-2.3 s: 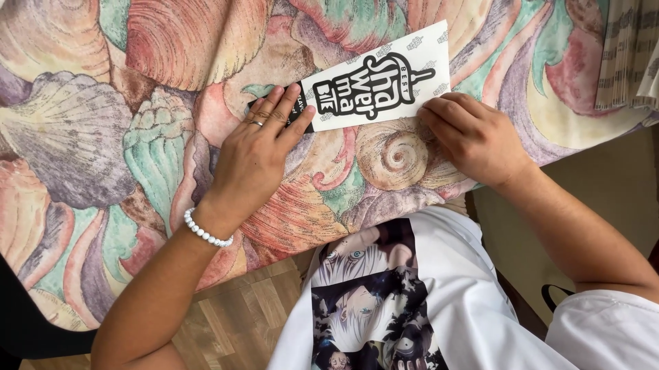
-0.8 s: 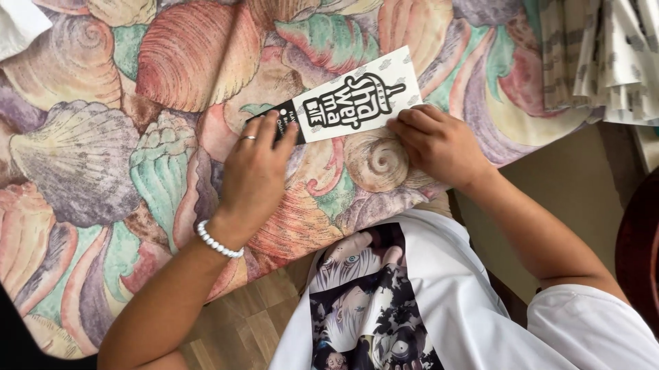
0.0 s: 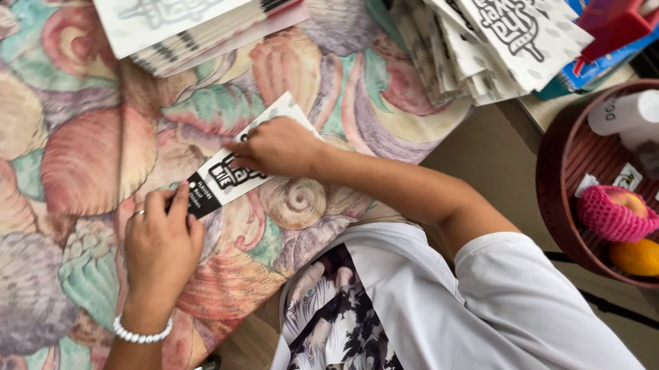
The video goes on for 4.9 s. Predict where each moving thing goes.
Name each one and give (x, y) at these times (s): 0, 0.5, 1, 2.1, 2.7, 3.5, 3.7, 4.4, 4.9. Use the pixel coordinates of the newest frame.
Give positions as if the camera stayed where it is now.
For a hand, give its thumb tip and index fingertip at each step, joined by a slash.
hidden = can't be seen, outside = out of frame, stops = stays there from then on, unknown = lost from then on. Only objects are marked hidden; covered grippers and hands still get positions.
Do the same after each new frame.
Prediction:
folded printed shawarma wrapper: (243, 162) (248, 158) (263, 174) outside outside stops
printed shawarma wrapper sheet: (175, 10) (175, 10) (175, 10) (175, 10) outside outside outside outside outside
left hand: (189, 221)/(185, 185) (206, 186)/(185, 176) (223, 186)/(219, 181) (102, 22)/(96, 23) (152, 18)/(133, 4) (143, 14)/(134, 11) (140, 12)/outside (133, 9)/(123, 8) outside
right hand: (233, 167)/(231, 152) (277, 106)/(300, 111) (238, 180)/(227, 146) outside (166, 18)/outside (144, 12)/(138, 10) (148, 7)/(154, 9) outside outside

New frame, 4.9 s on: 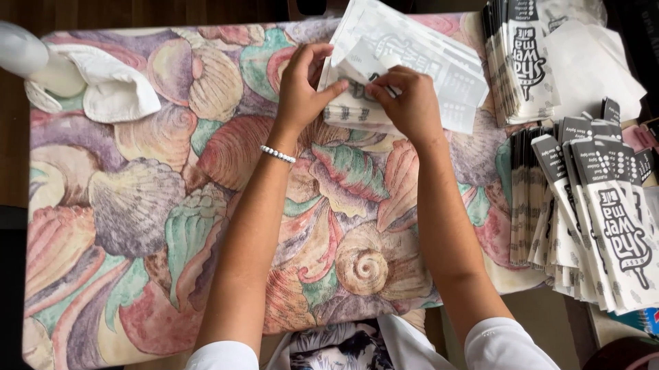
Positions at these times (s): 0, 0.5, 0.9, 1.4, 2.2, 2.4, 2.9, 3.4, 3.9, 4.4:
printed shawarma wrapper sheet: (406, 57) (404, 49) (398, 44) (405, 56) (344, 153) (346, 174) (349, 167) (347, 160) (345, 149) (335, 155)
small white bottle: hidden (395, 56) (433, 45) (431, 99) (388, 71) stops
left hand: (349, 81)/(333, 53) (355, 76)/(332, 77) (361, 58)/(342, 59) (346, 73)/(335, 68) (294, 181)/(277, 156) (289, 179)/(290, 169) (298, 179)/(298, 186) (292, 181)/(298, 181) (291, 176)/(295, 174) (292, 180)/(294, 163)
right hand: (367, 86)/(369, 85) (390, 72)/(402, 62) (406, 57)/(427, 50) (402, 92)/(416, 82) (400, 159)/(412, 135) (401, 167)/(416, 125) (396, 159)/(413, 127) (393, 158)/(413, 121) (393, 160)/(420, 119) (358, 128)/(362, 114)

